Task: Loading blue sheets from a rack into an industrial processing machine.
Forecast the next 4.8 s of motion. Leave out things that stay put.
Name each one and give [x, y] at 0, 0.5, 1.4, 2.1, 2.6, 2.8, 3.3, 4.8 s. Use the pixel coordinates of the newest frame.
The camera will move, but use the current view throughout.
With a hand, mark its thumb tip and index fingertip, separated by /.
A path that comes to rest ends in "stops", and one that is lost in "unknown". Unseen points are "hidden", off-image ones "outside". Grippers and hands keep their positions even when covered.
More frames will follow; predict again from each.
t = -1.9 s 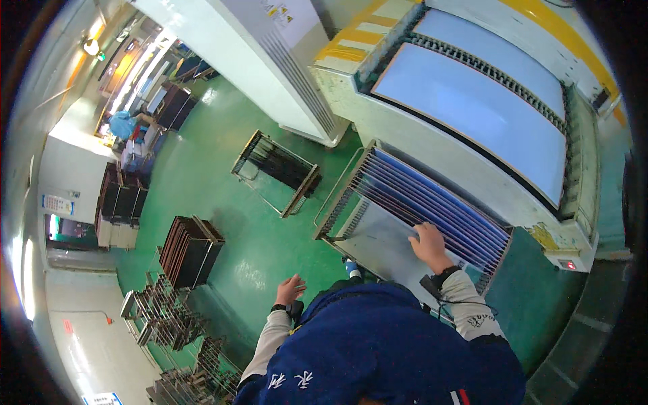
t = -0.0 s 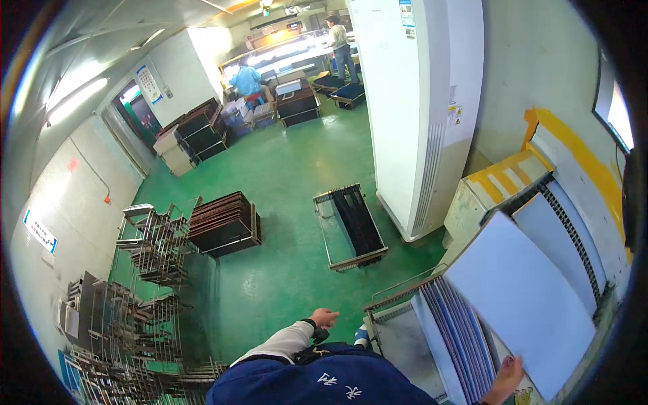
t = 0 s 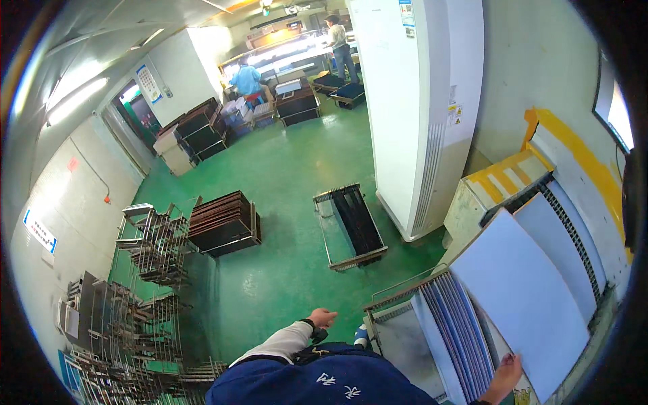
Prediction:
light blue sheet: [521, 299] [526, 299] [554, 293] [548, 279] stops
light blue sheet: hidden hidden [435, 340] [435, 340] [433, 340] [434, 338] [434, 339] [537, 291]
right hand: [519, 361]/[517, 355] [513, 347]/[509, 345] [525, 336]/[520, 334] [465, 346]/[465, 347] [441, 358]/[450, 350] [436, 361]/[445, 353] [436, 363]/[443, 354] [525, 353]/[523, 350]

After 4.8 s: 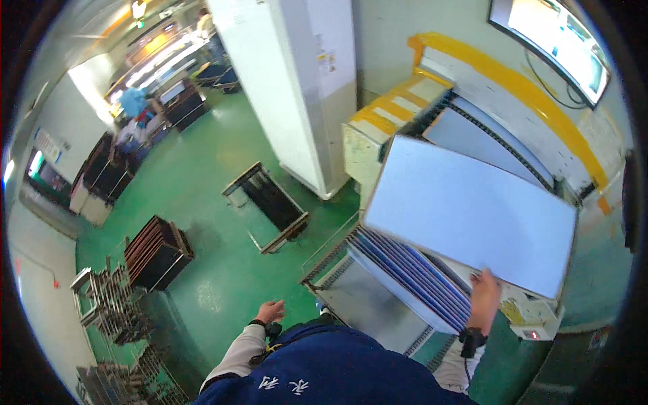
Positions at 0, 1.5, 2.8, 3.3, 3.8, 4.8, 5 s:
light blue sheet: [471, 213] [508, 148] stops
light blue sheet: [400, 289] [401, 286] [389, 286] [390, 286] [398, 292] [391, 287] [407, 267]
right hand: [488, 273]/[484, 269] [402, 295]/[407, 288] [418, 288]/[418, 289] [400, 294]/[405, 287] [396, 304]/[401, 293] [415, 292]/[416, 295] [450, 280]/[451, 280]

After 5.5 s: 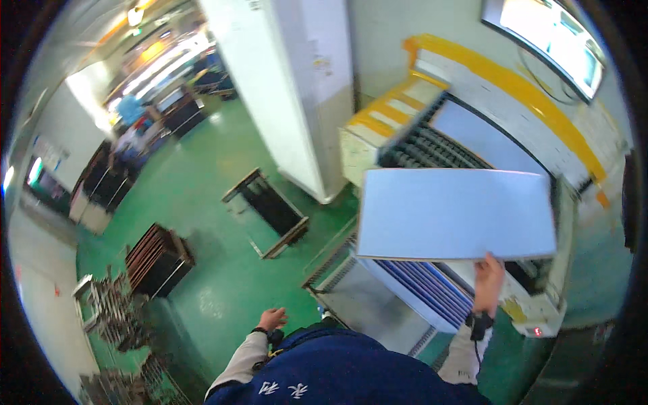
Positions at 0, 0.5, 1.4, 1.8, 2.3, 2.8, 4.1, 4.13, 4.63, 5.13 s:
light blue sheet: [456, 215] [487, 209] [488, 190] [488, 190] [488, 190] [488, 190] [488, 190] [488, 190] [488, 190] [507, 145]
light blue sheet: [405, 294] [405, 294] [405, 294] [397, 290] [407, 287] [492, 226] [474, 209] [474, 209] [472, 201] [473, 198]
right hand: [489, 257]/[491, 252] [504, 258]/[503, 259] [419, 275]/[419, 274] [398, 299]/[402, 293] [414, 293]/[416, 295] [497, 277]/[494, 280] [481, 244]/[476, 245] [479, 245]/[474, 246] [476, 184]/[481, 176] [471, 152]/[481, 147]

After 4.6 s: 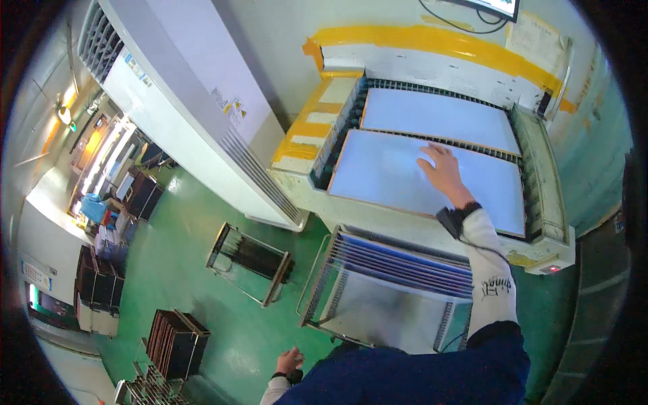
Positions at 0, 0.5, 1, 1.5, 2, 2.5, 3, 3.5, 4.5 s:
light blue sheet: [440, 118] [438, 109] [439, 104] [439, 104] [439, 104] [439, 104] hidden hidden hidden
light blue sheet: [425, 180] [428, 172] [433, 161] [441, 155] [427, 150] stops
light blue sheet: [400, 283] [400, 283] [400, 283] [400, 283] [400, 283] [390, 290] [389, 285] [438, 200] [425, 184]
right hand: [422, 163]/[424, 151] [407, 129]/[416, 119] [422, 165]/[434, 146] [420, 166]/[428, 150] [396, 287]/[397, 272] [395, 294]/[396, 288] [407, 285]/[409, 286] [474, 238]/[474, 236] [445, 234]/[435, 239]

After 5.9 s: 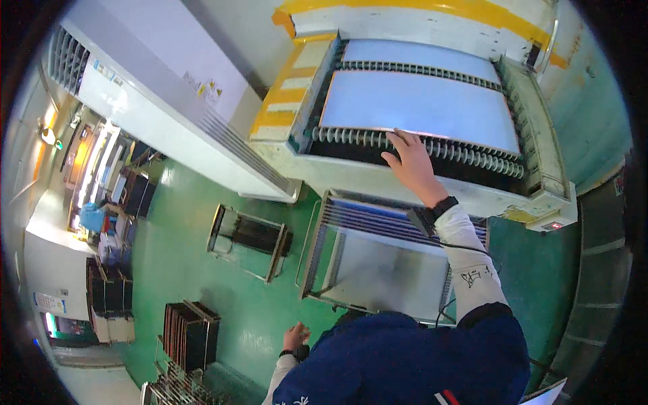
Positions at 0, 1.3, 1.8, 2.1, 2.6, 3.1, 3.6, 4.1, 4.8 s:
light blue sheet: [420, 108] [405, 68] stops
light blue sheet: [390, 239] [398, 244] [444, 137] [420, 144] [417, 138] [420, 81] stops
light blue sheet: hidden hidden hidden [388, 244] [388, 244] [390, 244] [387, 246] [386, 235] [398, 179]
right hand: [387, 157]/[390, 138] [403, 246]/[402, 246] [478, 185]/[477, 190] [467, 182]/[463, 184] [444, 186]/[434, 192] [400, 252]/[402, 244] [398, 246]/[402, 246] [416, 229]/[422, 231] [463, 213]/[462, 213]

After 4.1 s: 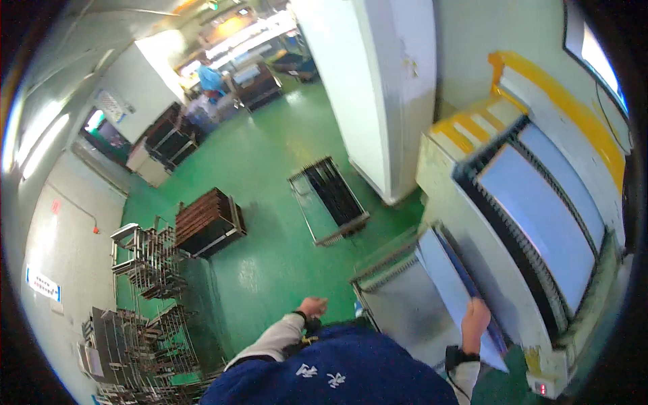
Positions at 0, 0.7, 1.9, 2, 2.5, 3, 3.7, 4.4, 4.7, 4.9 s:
light blue sheet: [542, 218] [542, 218] [542, 218] [542, 218] [542, 218] [566, 185] [572, 187] [570, 182] stops
light blue sheet: [453, 289] [497, 256] [521, 246] [520, 245] [536, 232] [536, 232] [536, 232] [545, 224] [549, 216] [549, 216]
left hand: [327, 303]/[325, 304] [324, 301]/[323, 304] [322, 300]/[321, 304] [319, 300]/[319, 305] [319, 299]/[319, 304] [312, 301]/[311, 302] [311, 300]/[312, 302] [314, 309]/[314, 304] [319, 298]/[317, 303] [320, 297]/[320, 301]
right hand: [471, 303]/[473, 307] [513, 316]/[512, 316] [513, 292]/[511, 292] [513, 292]/[511, 291] [514, 275]/[501, 280] [537, 199]/[547, 193] [544, 197]/[554, 192] [534, 204]/[546, 196] [497, 255]/[486, 250] [455, 298]/[466, 289]

